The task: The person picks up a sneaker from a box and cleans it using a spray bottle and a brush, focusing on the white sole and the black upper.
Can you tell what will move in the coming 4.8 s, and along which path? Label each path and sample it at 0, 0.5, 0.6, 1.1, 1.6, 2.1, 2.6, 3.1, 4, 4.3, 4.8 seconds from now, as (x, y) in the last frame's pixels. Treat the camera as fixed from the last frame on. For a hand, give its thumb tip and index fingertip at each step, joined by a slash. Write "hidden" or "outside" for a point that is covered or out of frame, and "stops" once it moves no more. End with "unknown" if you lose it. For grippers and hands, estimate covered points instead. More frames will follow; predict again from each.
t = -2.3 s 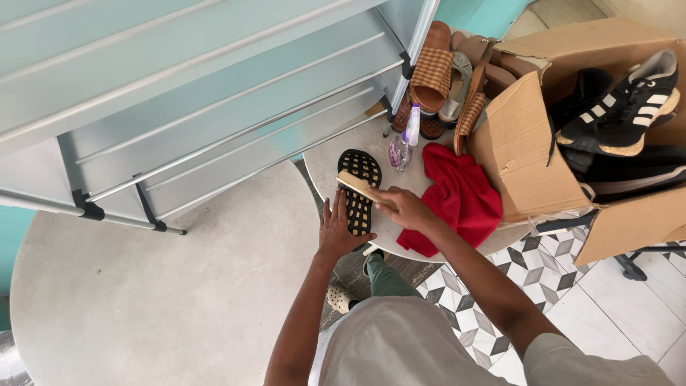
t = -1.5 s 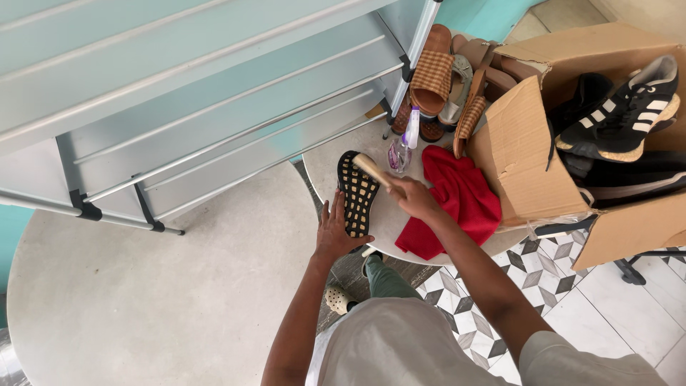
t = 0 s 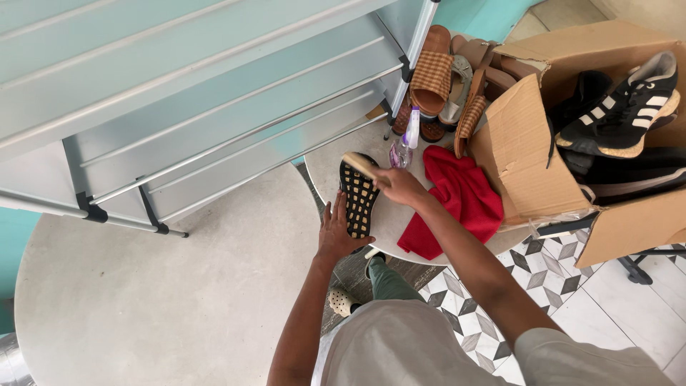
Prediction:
wooden shoe brush: (366, 169) (367, 172) (362, 178) (369, 192) (364, 198) (372, 191) (378, 170) (370, 186) (369, 181) (377, 176) (369, 210)
left hand: (374, 244)/(342, 194) (372, 245)/(340, 194) (372, 245)/(341, 195) (372, 238)/(334, 200) (371, 237)/(335, 205) (373, 237)/(334, 202) (373, 237)/(336, 201) (372, 238)/(335, 201) (370, 229)/(331, 190) (367, 229)/(329, 192) (364, 232)/(329, 195)
right hand: (380, 179)/(377, 167) (377, 195)/(371, 182) (378, 195)/(371, 177) (381, 217)/(374, 196) (384, 213)/(378, 191) (386, 213)/(375, 197) (389, 184)/(385, 165) (384, 202)/(370, 186) (389, 201)/(384, 179) (389, 198)/(386, 177) (392, 223)/(381, 203)

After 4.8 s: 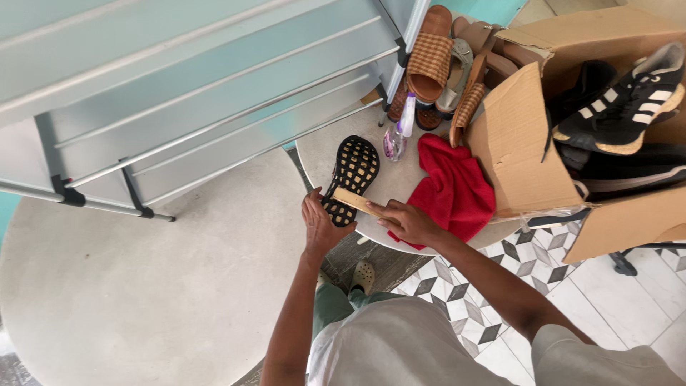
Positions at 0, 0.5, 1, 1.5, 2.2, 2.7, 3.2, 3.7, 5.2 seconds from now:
wooden shoe brush: (359, 204) (379, 175) (356, 193) (359, 186) (362, 177) (355, 186) (362, 174) (367, 162) (331, 215)
left hand: (354, 224)/(320, 187) (357, 226)/(322, 192) (348, 228)/(317, 194) (351, 219)/(311, 188) (348, 219)/(302, 190) (343, 222)/(307, 193) (340, 222)/(309, 194) (341, 224)/(308, 192) (340, 223)/(298, 192)
right hand: (382, 217)/(372, 197) (386, 202)/(380, 182) (374, 209)/(369, 185) (373, 213)/(362, 192) (373, 209)/(366, 197) (377, 200)/(372, 184) (374, 200)/(366, 186) (381, 181)/(379, 161) (354, 227)/(344, 208)

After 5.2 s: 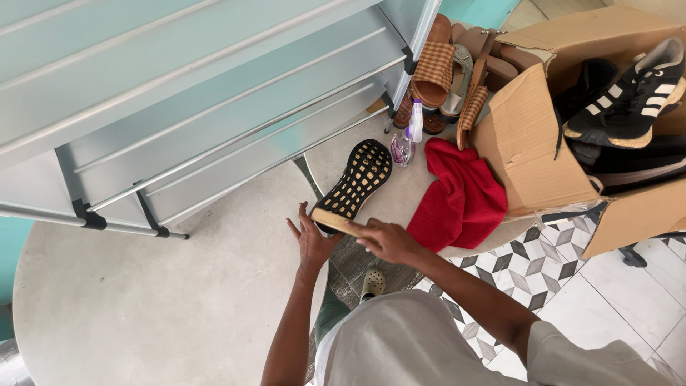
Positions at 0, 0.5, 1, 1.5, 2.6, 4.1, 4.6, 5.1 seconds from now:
wooden shoe brush: (339, 224) (370, 203) (359, 180) (359, 171) (368, 154) (354, 195) (359, 205) (359, 198)
left hand: (348, 231)/(304, 203) (350, 236)/(320, 203) (343, 230)/(325, 229) (339, 228)/(331, 232) (352, 222)/(340, 194) (348, 217)/(327, 192) (349, 219)/(332, 194) (349, 220)/(333, 195)
right hand: (362, 235)/(351, 216) (384, 225)/(379, 204) (375, 202)/(371, 181) (368, 195)/(367, 173) (368, 176)/(372, 157) (364, 219)/(365, 195) (364, 232)/(368, 206) (360, 227)/(367, 200)

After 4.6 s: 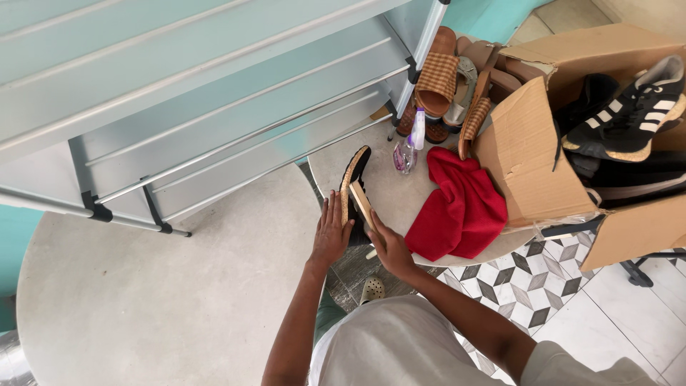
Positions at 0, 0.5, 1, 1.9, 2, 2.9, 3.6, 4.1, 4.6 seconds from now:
wooden shoe brush: (363, 206) (363, 199) (370, 180) (369, 157) (370, 155) (361, 215) (358, 199) (365, 165) (369, 181)
left hand: (353, 219)/(337, 194) (352, 220)/(338, 195) (353, 220)/(337, 194) (355, 220)/(337, 195) (355, 220)/(337, 194) (356, 222)/(336, 192) (335, 217)/(332, 195) (343, 221)/(338, 195) (346, 220)/(338, 194)
right hand: (367, 233)/(372, 207) (363, 228)/(371, 202) (371, 209)/(377, 184) (371, 180)/(376, 158) (371, 177)/(377, 156) (372, 242)/(372, 215) (370, 225)/(368, 200) (369, 189)/(373, 165) (376, 208)/(377, 186)

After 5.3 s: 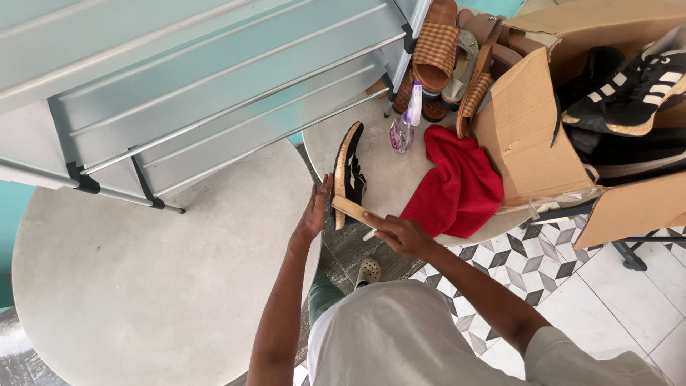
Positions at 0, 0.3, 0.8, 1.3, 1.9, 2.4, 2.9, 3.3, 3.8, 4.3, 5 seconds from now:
black sneaker with white stripes: (348, 177) (347, 176) (350, 181) (352, 180) (351, 176) (349, 174) (347, 171) (344, 167) (342, 162) stops
wooden shoe brush: (357, 212) (355, 189) (368, 157) (365, 151) (359, 196) (362, 203) (366, 170) (369, 163) (363, 149) (355, 155) (369, 148)
left hand: (322, 188)/(329, 174) (334, 200)/(326, 175) (340, 202)/(332, 178) (342, 203)/(332, 179) (340, 201)/(331, 179) (349, 220)/(327, 194) (344, 204)/(323, 183) (339, 193)/(321, 175) (336, 181)/(317, 162) (325, 171)/(312, 157) (341, 163)/(318, 135)
right hand: (377, 232)/(367, 210) (370, 213)/(362, 190) (378, 183)/(375, 162) (373, 177)/(375, 157) (369, 229)/(370, 200) (373, 231)/(372, 203) (385, 196)/(378, 175) (388, 190)/(381, 168) (378, 174)/(373, 156) (369, 181)/(364, 160) (380, 173)/(378, 153)

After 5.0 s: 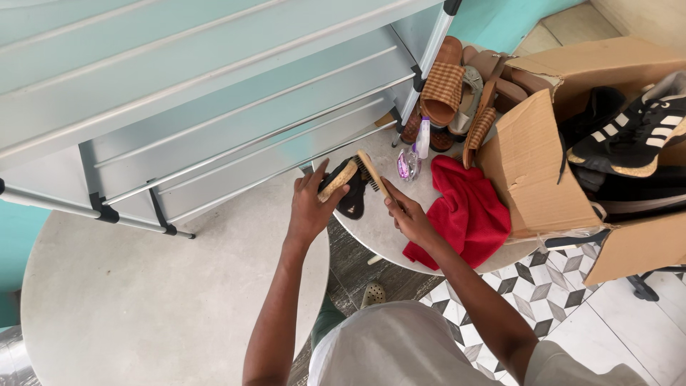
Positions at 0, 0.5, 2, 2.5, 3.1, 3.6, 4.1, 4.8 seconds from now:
black sneaker with white stripes: (346, 188) (353, 170) (380, 198) (386, 210) (364, 198) (361, 201) (367, 196) (371, 193)
wooden shoe brush: (374, 175) (375, 162) (404, 154) (419, 182) (397, 223) (382, 202) (391, 204) (382, 206)
left hand: (347, 191)/(325, 162) (365, 174)/(328, 148) (400, 208)/(348, 178) (399, 222)/(369, 207) (366, 238)/(360, 206) (358, 235)/(335, 204) (363, 232)/(342, 195) (368, 230)/(346, 195)
right hand: (385, 199)/(383, 179) (389, 194)/(387, 166) (407, 185)/(413, 150) (423, 216)/(430, 183) (389, 248)/(403, 219) (394, 220)/(391, 198) (401, 223)/(400, 200) (393, 227)/(392, 200)

